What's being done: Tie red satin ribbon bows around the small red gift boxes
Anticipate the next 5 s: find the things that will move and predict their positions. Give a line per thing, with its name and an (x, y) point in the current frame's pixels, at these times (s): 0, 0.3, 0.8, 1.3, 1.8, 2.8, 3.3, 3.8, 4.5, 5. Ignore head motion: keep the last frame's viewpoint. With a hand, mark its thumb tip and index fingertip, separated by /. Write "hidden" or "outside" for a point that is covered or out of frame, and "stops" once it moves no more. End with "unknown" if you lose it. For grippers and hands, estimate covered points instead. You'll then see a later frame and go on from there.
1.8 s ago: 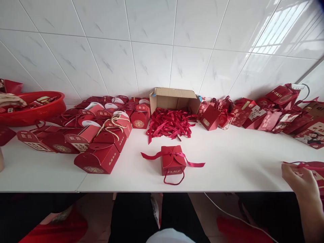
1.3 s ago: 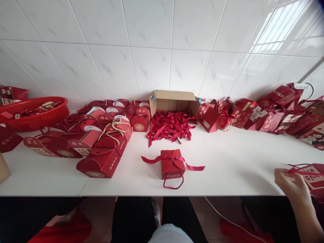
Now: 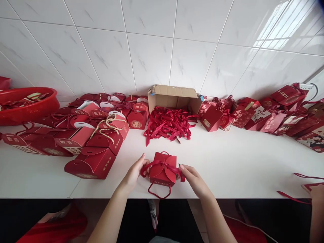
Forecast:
small red gift box: (163, 169) (163, 170) (164, 171) (169, 182) (168, 182) (172, 186) (171, 187) (169, 186) (166, 190) (164, 187)
red satin ribbon: (164, 164) (164, 164) (165, 167) (169, 176) (168, 177) (175, 175) (173, 174) (166, 175) (169, 170) (166, 171)
left hand: (147, 154)/(148, 171) (157, 158)/(146, 169) (157, 165)/(145, 172) (158, 172)/(149, 183) (151, 173)/(148, 182) (172, 168)/(166, 152) (160, 167)/(159, 161) (154, 169)/(146, 181) (164, 167)/(164, 167) (163, 174)/(160, 176)
right hand: (181, 165)/(178, 178) (176, 167)/(178, 176) (180, 167)/(183, 176) (181, 172)/(183, 181) (184, 178)/(186, 187) (181, 177)/(179, 173) (176, 170)/(171, 172) (172, 171)/(169, 172) (169, 173)/(165, 179) (168, 174)/(167, 172)

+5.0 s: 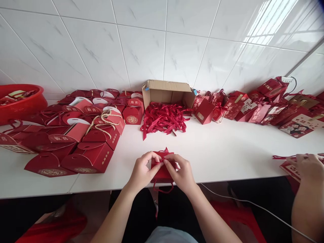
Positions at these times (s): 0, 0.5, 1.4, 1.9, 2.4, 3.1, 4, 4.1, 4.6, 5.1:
red satin ribbon: (164, 157) (163, 157) (163, 161) (160, 166) (159, 169) (159, 172) stops
left hand: (160, 163)/(157, 165) (158, 161)/(159, 162) (157, 159)/(161, 159) (158, 160)/(162, 161) (156, 161)/(160, 161) (156, 158)/(160, 158) (153, 162)/(154, 166) (152, 162)/(153, 166) (154, 161)/(158, 161) (156, 155)/(158, 160)
right hand: (165, 162)/(164, 160) (165, 162)/(163, 164) (172, 161)/(167, 155) (164, 157)/(165, 156) (170, 161)/(156, 167) (166, 168)/(157, 172) stops

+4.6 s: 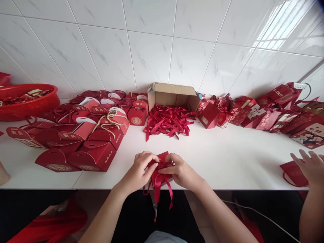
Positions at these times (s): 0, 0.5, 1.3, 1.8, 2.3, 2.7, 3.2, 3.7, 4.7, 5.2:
small red gift box: (160, 170) (161, 170) (161, 170) (161, 171) (161, 171) (162, 171) (163, 173) (166, 174) stops
red satin ribbon: (159, 175) (159, 175) (160, 175) (160, 176) (161, 175) (163, 170) (162, 171) (165, 171) stops
left hand: (156, 163)/(160, 164) (157, 158)/(159, 162) (153, 168)/(157, 170) (157, 168)/(158, 171) (159, 165)/(155, 168) (163, 165)/(156, 168) (164, 162)/(153, 168) (167, 167)/(162, 171) (168, 167)/(167, 169) (166, 165)/(161, 171)
right hand: (166, 170)/(158, 172) (165, 171)/(157, 173) (164, 173)/(157, 174) (166, 172)/(158, 175) (169, 170)/(158, 175) (172, 165)/(172, 166) (172, 164)/(176, 166) (175, 163)/(184, 165) (177, 160)/(179, 166) (177, 159)/(179, 166)

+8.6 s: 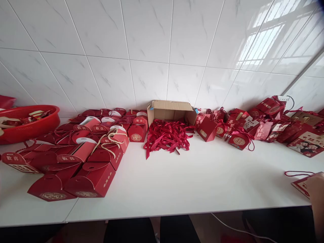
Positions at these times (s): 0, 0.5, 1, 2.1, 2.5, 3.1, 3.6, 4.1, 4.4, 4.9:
small red gift box: (91, 180) (91, 180) (91, 180) (129, 198) (132, 199) (145, 189) (147, 192) stops
red satin ribbon: hidden hidden hidden (165, 177) (163, 178) (213, 200) (190, 211) (164, 202) (162, 204) (164, 198)

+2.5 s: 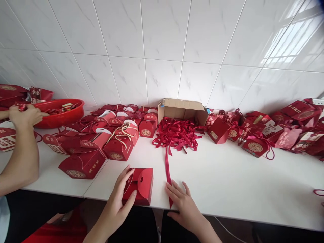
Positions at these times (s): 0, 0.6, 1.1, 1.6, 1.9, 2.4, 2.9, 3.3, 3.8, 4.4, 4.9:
small red gift box: (138, 186) (150, 179) (153, 182) stops
red satin ribbon: (168, 173) (218, 200) (191, 205) (167, 193) (166, 195) (167, 189) (170, 190) (169, 192) (161, 193) (168, 196) (154, 199)
left hand: (133, 189)/(132, 170) (145, 177)/(147, 167) (148, 179)/(153, 174) (149, 180)/(156, 175) (150, 179)/(154, 177) (147, 178)/(153, 175) (149, 179)/(154, 175) (150, 177)/(153, 177) (147, 174)/(151, 175) (141, 177)/(141, 175) (144, 178)/(143, 175)
right hand: (174, 213)/(164, 187) (229, 205)/(233, 210) (187, 184)/(189, 197) (163, 180)/(173, 193) (159, 179)/(169, 190) (162, 176)/(165, 185) (163, 174)/(165, 184) (162, 177)/(163, 186) (156, 175)/(154, 173) (196, 180)/(188, 184) (152, 173)/(150, 180)

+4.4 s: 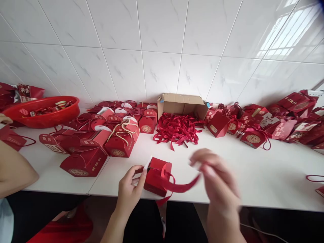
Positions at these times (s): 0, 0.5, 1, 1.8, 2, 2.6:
red satin ribbon: (177, 188) (160, 192) (153, 179) (163, 171) (163, 171) (174, 171)
left hand: (145, 171)/(145, 170) (148, 173)/(147, 170) (143, 169)/(140, 174) (144, 180)/(144, 186) (142, 173)/(140, 165) (150, 168)/(144, 176)
right hand: (204, 171)/(196, 175) (156, 167)/(154, 174) (165, 160)/(161, 161) (186, 175)/(183, 176) (179, 180)/(177, 178) (186, 168)/(189, 179)

